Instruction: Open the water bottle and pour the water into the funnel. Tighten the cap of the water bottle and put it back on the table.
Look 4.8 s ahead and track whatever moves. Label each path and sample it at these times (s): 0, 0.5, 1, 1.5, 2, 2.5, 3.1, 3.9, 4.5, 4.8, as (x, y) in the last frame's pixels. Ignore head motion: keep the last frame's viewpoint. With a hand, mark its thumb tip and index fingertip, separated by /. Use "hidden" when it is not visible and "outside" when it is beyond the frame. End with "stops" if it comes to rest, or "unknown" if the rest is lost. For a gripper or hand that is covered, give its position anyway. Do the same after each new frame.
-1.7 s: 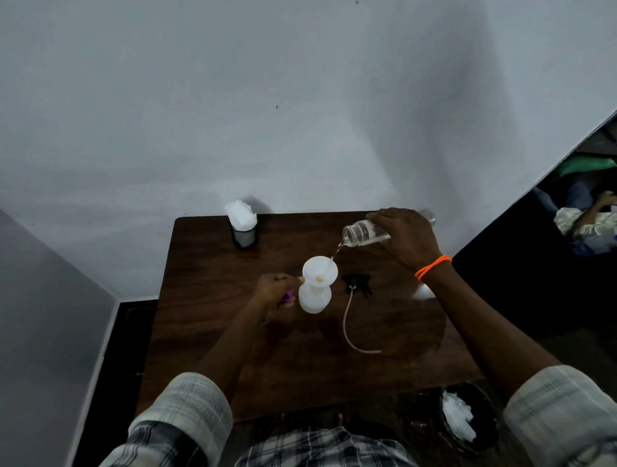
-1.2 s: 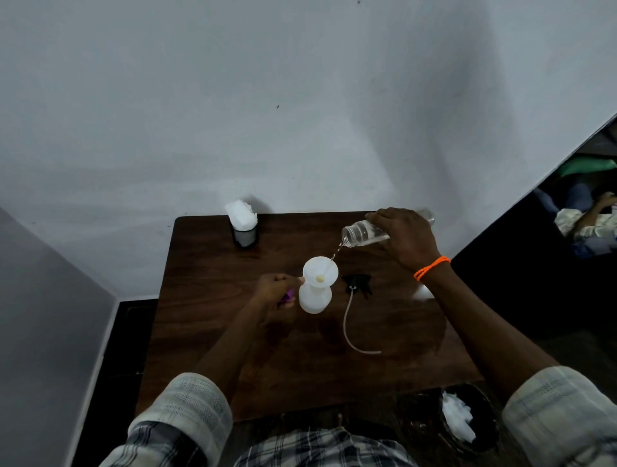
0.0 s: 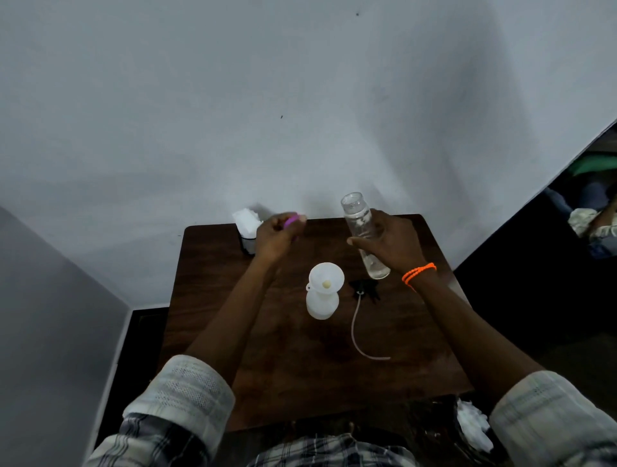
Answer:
clear water bottle: (364, 235) (340, 249) (340, 249) (341, 243) (341, 244) (338, 242) (333, 239) (330, 231) (322, 229) (317, 226)
purple bottle cap: (291, 221) (334, 188) (333, 197) (341, 191) (341, 194) (339, 195) (336, 193) (332, 189) (327, 183) (321, 178)
left hand: (305, 219)/(298, 218) (347, 199)/(335, 182) (341, 209)/(334, 192) (323, 197)/(326, 192) (322, 190)/(326, 191) (323, 191)/(328, 188) (325, 190)/(326, 188) (315, 179)/(326, 189) (330, 185)/(324, 180) (325, 180)/(317, 176)
right hand: (349, 240)/(367, 229) (326, 251)/(337, 238) (327, 246)/(340, 236) (330, 239)/(337, 222) (330, 242)/(337, 225) (326, 241)/(332, 220) (322, 237)/(329, 218) (320, 231)/(327, 212) (316, 225)/(321, 208) (309, 219)/(316, 203)

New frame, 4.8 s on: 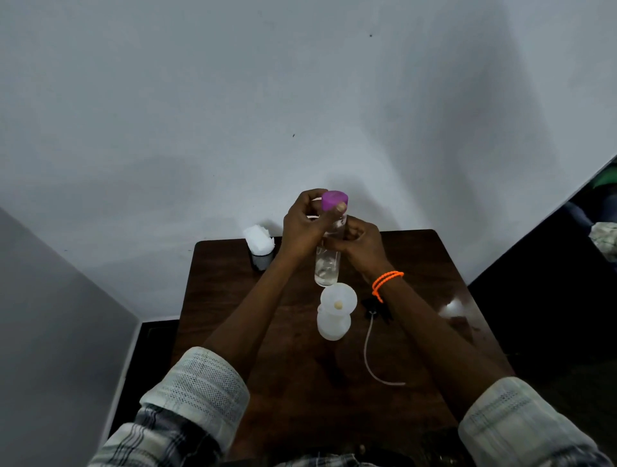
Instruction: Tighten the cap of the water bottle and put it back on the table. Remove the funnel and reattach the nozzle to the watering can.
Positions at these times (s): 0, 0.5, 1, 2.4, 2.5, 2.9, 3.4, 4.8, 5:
clear water bottle: (330, 247) (315, 229) (295, 239) stops
purple bottle cap: (335, 200) (313, 188) (298, 212) (296, 220) stops
white funnel: (338, 299) (338, 299) (338, 299) (338, 299) (338, 299) (340, 301) (342, 297) (335, 263) (330, 265)
left hand: (339, 203)/(330, 197) (319, 194)/(314, 186) (300, 224)/(296, 207) (306, 269)/(301, 265) (311, 273)/(311, 276) (324, 305)/(323, 305) (326, 302)/(325, 300) (325, 271)/(324, 277) (323, 276)/(318, 273)
right hand: (322, 241)/(329, 225) (304, 225)/(312, 214) (292, 230)/(298, 218) (328, 264)/(336, 251) (332, 269)/(340, 260) (347, 290)/(347, 288) (355, 290)/(355, 285) (353, 269)/(347, 264) (339, 270)/(337, 264)

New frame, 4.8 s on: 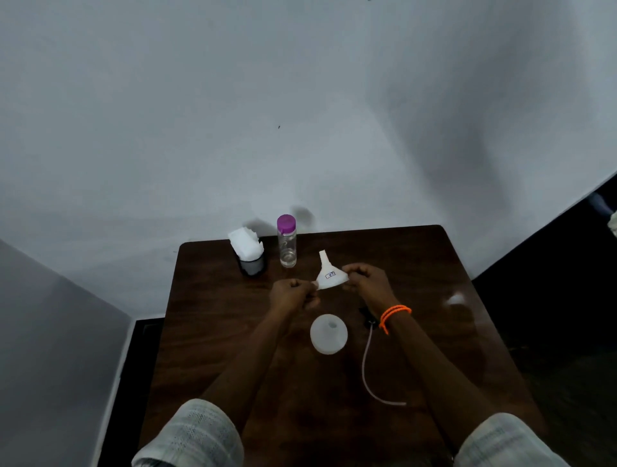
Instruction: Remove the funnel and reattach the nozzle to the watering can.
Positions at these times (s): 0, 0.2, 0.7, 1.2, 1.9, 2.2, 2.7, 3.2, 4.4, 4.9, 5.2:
white funnel: (330, 274) (325, 275) (322, 265) (318, 255) stops
white spray bottle body: (329, 334) (329, 334) (329, 334) (329, 334) (329, 334) (333, 334) (322, 341) (292, 358) (296, 335) (290, 333) (291, 331)
black spray nozzle with tube: (369, 317) (369, 317) (369, 317) (369, 317) (369, 317) (372, 313) (383, 291) (369, 272) (301, 302) (287, 300) (294, 300)
left hand: (318, 285)/(316, 290) (317, 286)/(311, 283) (314, 282)/(314, 275) (312, 271)/(311, 262) (321, 343)/(319, 316) (342, 353)/(326, 309) (336, 361)/(315, 331) (305, 392)/(282, 345) (323, 370)/(287, 318) (312, 357)/(284, 324) (306, 344)/(286, 319)
right hand: (350, 280)/(344, 274) (335, 279)/(333, 272) (321, 276)/(327, 260) (330, 268)/(332, 252) (373, 304)/(384, 306) (356, 312)/(374, 317) (373, 290)/(386, 298) (363, 270)/(363, 271) (289, 333)/(297, 308) (275, 328)/(287, 311) (273, 326)/(291, 309)

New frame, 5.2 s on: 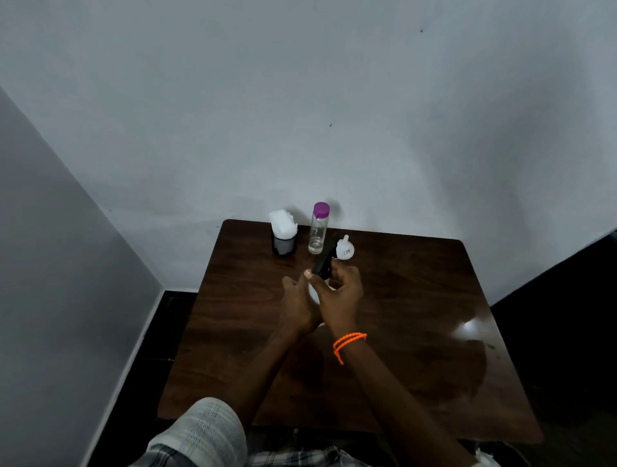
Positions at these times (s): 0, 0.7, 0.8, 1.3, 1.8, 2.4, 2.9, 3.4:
white spray bottle body: (315, 295) (316, 290) (316, 290) (315, 289) (311, 287) (304, 288) (303, 287) (301, 292)
black spray nozzle with tube: (326, 259) (323, 251) (326, 256) (324, 253) (322, 253) (315, 251) (314, 249) (312, 256)
left hand: (329, 300)/(314, 279) (335, 298)/(315, 276) (335, 296)/(317, 277) (331, 296)/(313, 270) (327, 292)/(310, 269) (317, 290)/(303, 273) (316, 290)/(303, 271) (311, 296)/(296, 284)
right hand: (307, 274)/(324, 262) (313, 271)/(324, 261) (310, 270)/(327, 268) (308, 270)/(323, 266) (305, 266)/(320, 263) (297, 266)/(314, 265) (298, 264)/(314, 263) (296, 267)/(307, 273)

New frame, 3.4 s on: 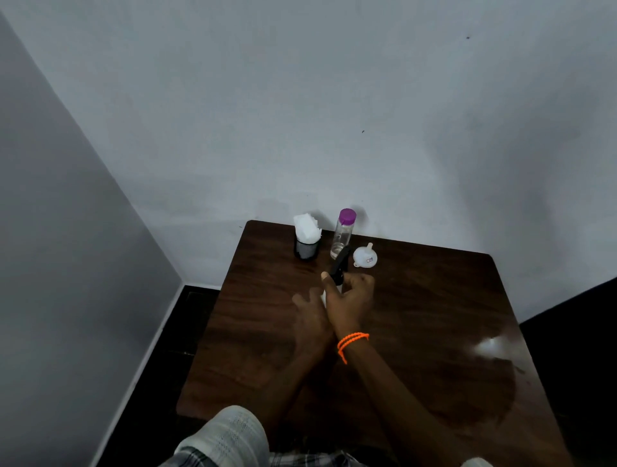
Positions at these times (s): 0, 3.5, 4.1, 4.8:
white spray bottle body: (325, 300) (411, 420) (431, 432) (416, 330)
black spray nozzle with tube: (339, 265) (440, 372) (462, 386) (432, 293)
left hand: (336, 306)/(321, 292) (429, 414)/(420, 416) (458, 450)/(430, 400) (387, 315)/(386, 333)
right hand: (323, 275)/(334, 282) (418, 356)/(424, 381) (440, 366)/(445, 388) (411, 306)/(427, 305)

